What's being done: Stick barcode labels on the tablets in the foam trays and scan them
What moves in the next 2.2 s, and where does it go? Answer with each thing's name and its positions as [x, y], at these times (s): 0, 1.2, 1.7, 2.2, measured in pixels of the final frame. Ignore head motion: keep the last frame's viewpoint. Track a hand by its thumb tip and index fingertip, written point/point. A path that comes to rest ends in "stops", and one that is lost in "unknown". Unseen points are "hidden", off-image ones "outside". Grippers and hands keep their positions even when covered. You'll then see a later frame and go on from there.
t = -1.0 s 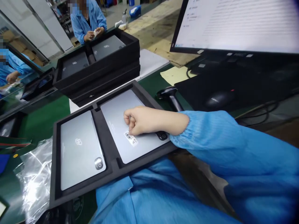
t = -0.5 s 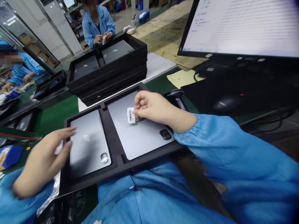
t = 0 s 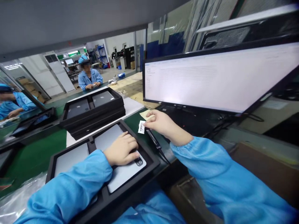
black foam tray with two tablets: [97, 163] [97, 175] [93, 178] [78, 91]
silver tablet: [121, 157] [121, 157] [120, 160] [97, 85]
left hand: [139, 153]/[135, 151] outside/[50, 223] unknown
right hand: [140, 127]/[145, 119] [139, 149]/[131, 146] [149, 164]/[140, 145] [119, 91]/[115, 80]

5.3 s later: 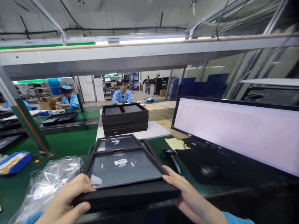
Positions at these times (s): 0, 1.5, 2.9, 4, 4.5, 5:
black foam tray with two tablets: [121, 162] [125, 131] [123, 123] [124, 159] [131, 194] [128, 175]
stack of black foam trays: [125, 123] [122, 114] [98, 103] stops
white barcode label: [115, 142] [123, 124] hidden [115, 139] [107, 178] [99, 168]
white barcode label: [121, 162] hidden hidden [129, 163] [151, 188] [139, 161]
clear plastic film: [117, 144] [123, 126] hidden [117, 143] [111, 187] [106, 174]
clear plastic film: [124, 169] hidden hidden [132, 173] [161, 202] [152, 168]
silver tablet: [117, 144] [123, 126] hidden [117, 143] [111, 187] [106, 174]
silver tablet: [124, 169] hidden hidden [132, 173] [161, 202] [152, 168]
left hand: [93, 199]/[98, 194] [123, 144]/[119, 143] [113, 132]/[112, 130] [95, 149]/[97, 152] unknown
right hand: [161, 174]/[156, 168] [138, 145]/[143, 141] [134, 131]/[136, 128] outside/[136, 211] [197, 209]/[188, 195] [174, 178]/[169, 160]

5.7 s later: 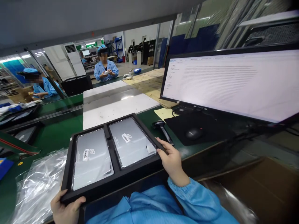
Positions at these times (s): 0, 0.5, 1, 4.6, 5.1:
black barcode scanner: [163, 130] [158, 126] [104, 134] [160, 127] [140, 114]
right hand: [157, 148]/[155, 140] [153, 130]/[159, 127] [107, 142]/[108, 138] [159, 127]/[163, 126] [138, 123]/[134, 114]

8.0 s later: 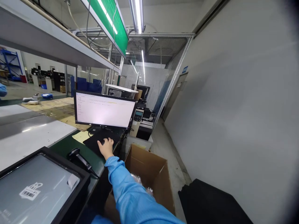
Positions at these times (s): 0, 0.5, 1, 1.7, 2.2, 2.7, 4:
black computer mouse: [105, 142] [106, 140] [106, 146] hidden hidden hidden [104, 149]
right hand: [98, 142]/[103, 140] [101, 140]/[107, 136] [105, 141]/[103, 139] outside outside outside outside

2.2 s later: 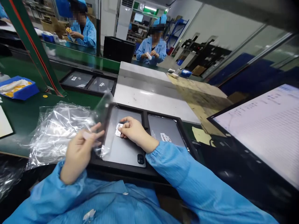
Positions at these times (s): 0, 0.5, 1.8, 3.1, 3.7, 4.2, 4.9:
white barcode label: [119, 130] [119, 129] [130, 130] hidden hidden hidden hidden
white barcode label: [164, 138] [164, 138] [164, 138] hidden [165, 136] [165, 134] [179, 123]
clear plastic film: [103, 124] [69, 126] hidden hidden hidden hidden hidden
clear plastic film: [166, 133] [166, 133] [166, 133] [169, 127] [153, 132] hidden hidden
silver tablet: [125, 139] [125, 139] [145, 121] [182, 135] stops
left hand: [91, 131]/[88, 139] [73, 150]/[71, 141] [126, 120]/[131, 118] [181, 146]/[173, 145] [162, 135]/[159, 135] unknown
right hand: [118, 130]/[119, 123] [117, 130]/[120, 127] [128, 126]/[129, 121] [215, 176]/[208, 175] [164, 133]/[165, 126] [164, 140]/[160, 131] [174, 124]/[172, 119]

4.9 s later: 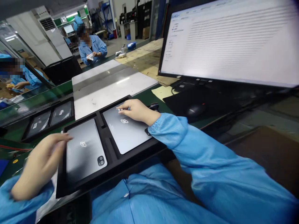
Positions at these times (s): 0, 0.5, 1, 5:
white barcode label: [120, 110] [152, 104] [131, 121] hidden
silver tablet: [126, 128] [123, 128] [118, 126] [106, 93]
left hand: [71, 146]/[76, 143] [146, 120]/[143, 124] [118, 99]/[117, 112] unknown
right hand: [119, 112]/[116, 109] [150, 107]/[147, 104] [129, 126]/[127, 117] [142, 120]/[134, 118]

